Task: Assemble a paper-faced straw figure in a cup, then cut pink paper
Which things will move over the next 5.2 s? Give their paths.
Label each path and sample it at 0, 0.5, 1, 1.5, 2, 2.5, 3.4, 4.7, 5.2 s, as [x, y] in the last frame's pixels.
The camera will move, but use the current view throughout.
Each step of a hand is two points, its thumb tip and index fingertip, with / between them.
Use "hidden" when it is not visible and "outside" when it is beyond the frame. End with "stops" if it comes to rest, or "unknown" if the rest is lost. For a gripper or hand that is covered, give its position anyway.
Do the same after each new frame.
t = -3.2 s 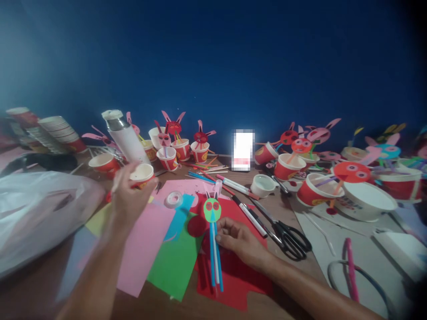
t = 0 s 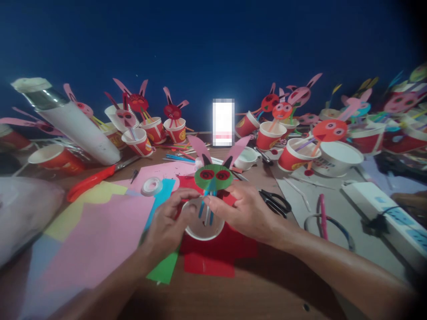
red and white paper cup: [204, 222] [203, 221] [199, 219] [196, 216] [196, 224] [194, 233] stops
green paper rabbit face on blue and white straws: [212, 188] [216, 193] [222, 201] [221, 218] [231, 200] [229, 193] [215, 194] [217, 194] [215, 201]
left hand: [191, 203]/[196, 198] [189, 202]/[190, 201] [188, 203]/[186, 205] [188, 200]/[184, 204] [178, 199]/[181, 187] [181, 206]/[186, 213] [188, 206]/[195, 218] [192, 212]/[197, 219] [190, 218]/[194, 218]
right hand: [208, 198]/[205, 198] [209, 202]/[210, 207] [211, 209]/[214, 216] [204, 223]/[205, 219] [215, 208]/[208, 205] [216, 203]/[212, 202] [206, 203]/[206, 214] [200, 207]/[198, 209] [202, 210]/[201, 213]

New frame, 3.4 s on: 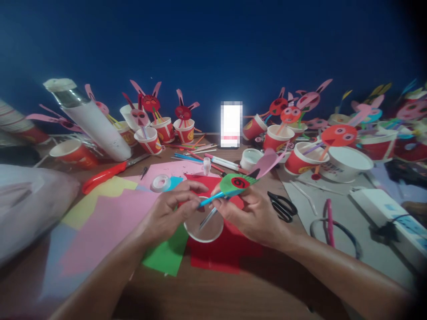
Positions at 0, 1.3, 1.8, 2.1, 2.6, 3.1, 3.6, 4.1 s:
red and white paper cup: [204, 223] [204, 223] [204, 223] [209, 224] [210, 224] stops
green paper rabbit face on blue and white straws: [225, 191] [226, 191] [224, 198] [218, 203] [219, 209] [217, 216] [213, 221] [212, 225]
left hand: [199, 201]/[205, 213] [201, 208]/[206, 214] [199, 213]/[203, 213] [199, 216]/[207, 203] [200, 226]/[205, 204] [201, 226]/[204, 214] [200, 225]/[198, 220] [197, 225]/[195, 223]
right hand: [217, 199]/[217, 208] [210, 203]/[208, 205] [212, 206]/[210, 209] [212, 205]/[211, 208] [214, 210]/[218, 218] [212, 218]/[216, 228] [210, 221]/[214, 229] [214, 221]/[216, 233]

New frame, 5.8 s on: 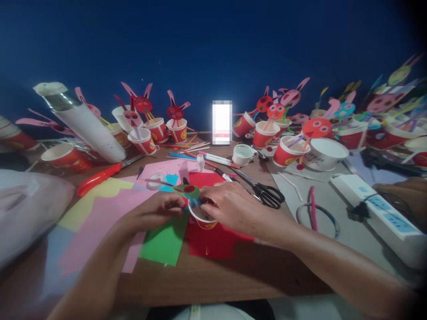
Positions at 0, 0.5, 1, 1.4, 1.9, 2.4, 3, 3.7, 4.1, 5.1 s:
red and white paper cup: [204, 215] [206, 212] [208, 211] [214, 210] [216, 211] [217, 217] [216, 218] stops
green paper rabbit face on blue and white straws: [191, 196] [193, 193] [197, 190] [201, 200] [198, 204] [207, 197] [205, 200] stops
left hand: [185, 213]/[186, 215] [190, 205]/[194, 190] [199, 196]/[196, 198] [206, 203]/[210, 200] [210, 203]/[216, 204] [211, 200]/[214, 203] [207, 201]/[215, 203] [203, 201]/[217, 201] stops
right hand: [204, 201]/[204, 205] [205, 199]/[199, 199] [213, 195]/[204, 197] [217, 201]/[206, 202] [217, 208]/[210, 210] [215, 210]/[207, 210] [215, 212]/[211, 214] [210, 214]/[212, 218] [215, 220]/[214, 218] [221, 214]/[208, 211]

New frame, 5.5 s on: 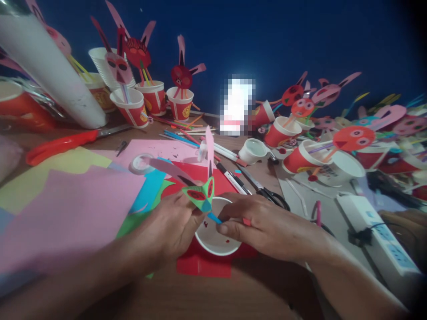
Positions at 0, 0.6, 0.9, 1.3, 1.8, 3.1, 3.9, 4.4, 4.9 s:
red and white paper cup: [218, 231] [222, 238] [223, 238] [219, 238] [217, 235] [220, 235] [224, 237] [222, 235] [223, 242]
green paper rabbit face on blue and white straws: [205, 203] [215, 212] [216, 212] [215, 207] [208, 199] [211, 212] [216, 223] [221, 217] [223, 235]
left hand: [207, 209]/[222, 212] [208, 212]/[207, 231] [209, 213]/[209, 230] [211, 211]/[217, 216] [212, 210]/[220, 212] [206, 219]/[217, 219] [214, 232]/[222, 236] [214, 224]/[223, 225] [210, 229]/[219, 213]
right hand: [219, 226]/[220, 232] [216, 232]/[220, 233] [218, 232]/[234, 240] [214, 226]/[216, 230] [217, 218]/[213, 223] [232, 250]/[217, 218] [235, 266]/[222, 241] [240, 278]/[215, 234] [242, 280]/[233, 246]

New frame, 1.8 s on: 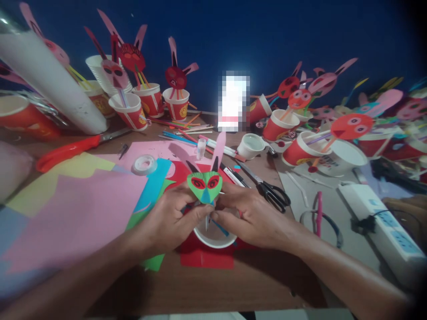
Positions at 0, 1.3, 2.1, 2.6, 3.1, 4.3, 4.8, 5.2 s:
green paper rabbit face on blue and white straws: [206, 195] [209, 207] [214, 217] [218, 211] [221, 227] [190, 200] [189, 204] [207, 207]
left hand: [210, 204]/[218, 207] [204, 213]/[215, 213] [212, 225]/[220, 228] [212, 217]/[221, 218] [208, 222]/[216, 207] [191, 221]/[197, 229] [190, 219]/[197, 206] [212, 217]/[214, 212]
right hand: [214, 212]/[212, 217] [231, 241]/[215, 212] [233, 255]/[220, 233] [238, 266]/[213, 227] [239, 267]/[231, 238] [235, 258]/[223, 228] [236, 261]/[227, 227] [238, 263]/[218, 214]

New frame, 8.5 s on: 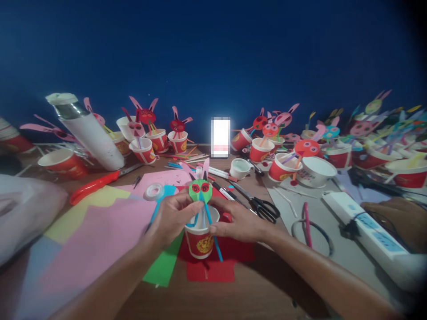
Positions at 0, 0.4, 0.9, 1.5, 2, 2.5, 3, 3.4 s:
red and white paper cup: [202, 234] [201, 234] [199, 235] [199, 237] [203, 227] [211, 218] [214, 221] [219, 215]
green paper rabbit face on blue and white straws: [202, 197] [201, 197] [201, 197] [199, 199] [212, 191] [220, 194] [223, 204] [228, 198]
left hand: [204, 203]/[205, 204] [204, 206]/[202, 206] [200, 202]/[206, 197] [205, 203]/[205, 202] [180, 188]/[186, 187] [191, 207]/[195, 192] [197, 233]/[201, 198] [193, 216]/[196, 215]
right hand: [207, 232]/[198, 206] [208, 229]/[198, 203] [208, 227]/[196, 202] [208, 231]/[195, 204] [218, 221]/[206, 198] [229, 226]/[214, 193] [231, 239]/[217, 196] [237, 233]/[222, 191]

